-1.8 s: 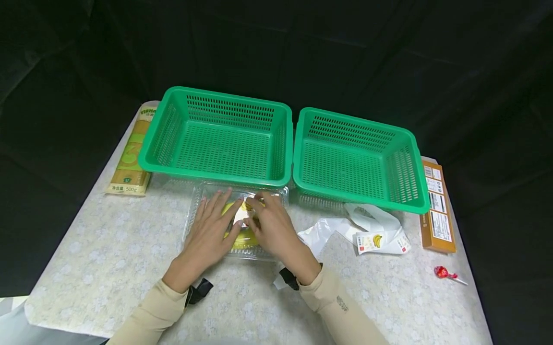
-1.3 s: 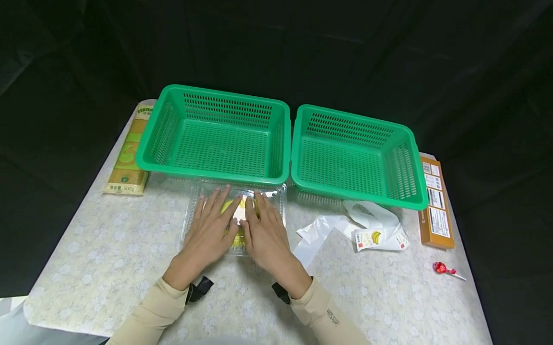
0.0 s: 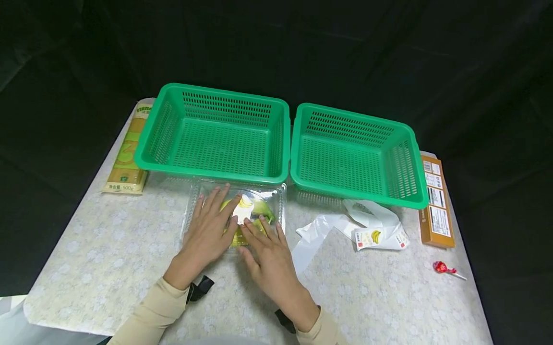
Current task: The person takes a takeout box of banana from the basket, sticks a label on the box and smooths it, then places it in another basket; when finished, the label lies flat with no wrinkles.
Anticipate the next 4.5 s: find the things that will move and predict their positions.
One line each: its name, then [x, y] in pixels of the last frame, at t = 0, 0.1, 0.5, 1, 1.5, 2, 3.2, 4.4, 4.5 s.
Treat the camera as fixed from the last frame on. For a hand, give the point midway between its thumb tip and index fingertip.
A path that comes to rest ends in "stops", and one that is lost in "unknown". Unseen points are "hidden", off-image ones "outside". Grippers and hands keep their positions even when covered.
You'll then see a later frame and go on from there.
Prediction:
clear plastic takeout box of bananas with label: [234, 217] [234, 217] [238, 219] [239, 222] [239, 224] [239, 226] [243, 228] [250, 221] [252, 219]
left hand: [250, 204] [249, 204] [216, 193] [210, 196] [206, 194] [210, 202] [213, 202] [214, 198] [213, 197]
right hand: [252, 233] [252, 233] [281, 216] [290, 214] [290, 217] [291, 219] [299, 225] [310, 218] [311, 217]

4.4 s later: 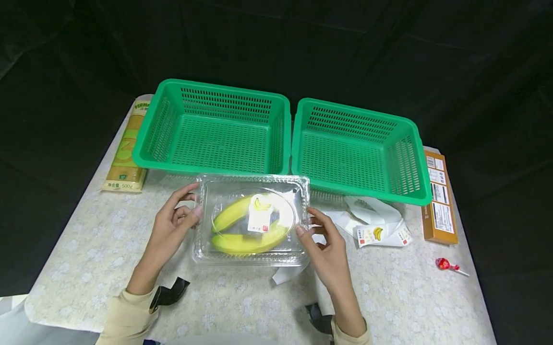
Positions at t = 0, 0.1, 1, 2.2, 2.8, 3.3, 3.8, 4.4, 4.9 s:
clear plastic takeout box of bananas with label: [251, 219] [252, 218] [255, 206] [270, 180] [274, 170] [288, 163] [296, 161] [310, 157] [314, 156]
left hand: [213, 196] [213, 195] [210, 191] [226, 181] [237, 177] [252, 168] [260, 164] [275, 159] [282, 155]
right hand: [311, 216] [312, 215] [324, 213] [331, 201] [332, 193] [341, 186] [349, 184] [358, 179] [360, 178]

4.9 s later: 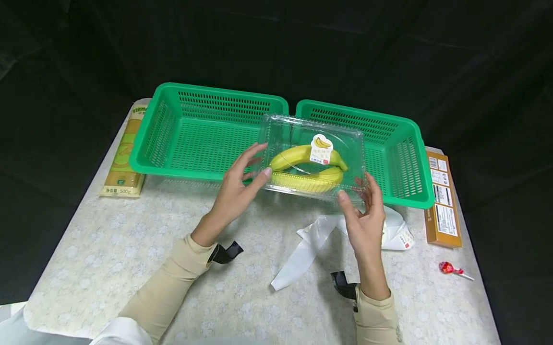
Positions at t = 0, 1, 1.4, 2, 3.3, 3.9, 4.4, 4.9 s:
clear plastic takeout box of bananas with label: [313, 159] [332, 156] [341, 157] [348, 157] [348, 156] [348, 156] [345, 160] [344, 160]
left hand: [279, 159] [300, 156] [310, 157] [318, 153] [325, 157] [326, 155] [327, 163] [326, 164]
right hand: [360, 181] [378, 179] [388, 178] [398, 176] [400, 171] [397, 169] [396, 170] [392, 168]

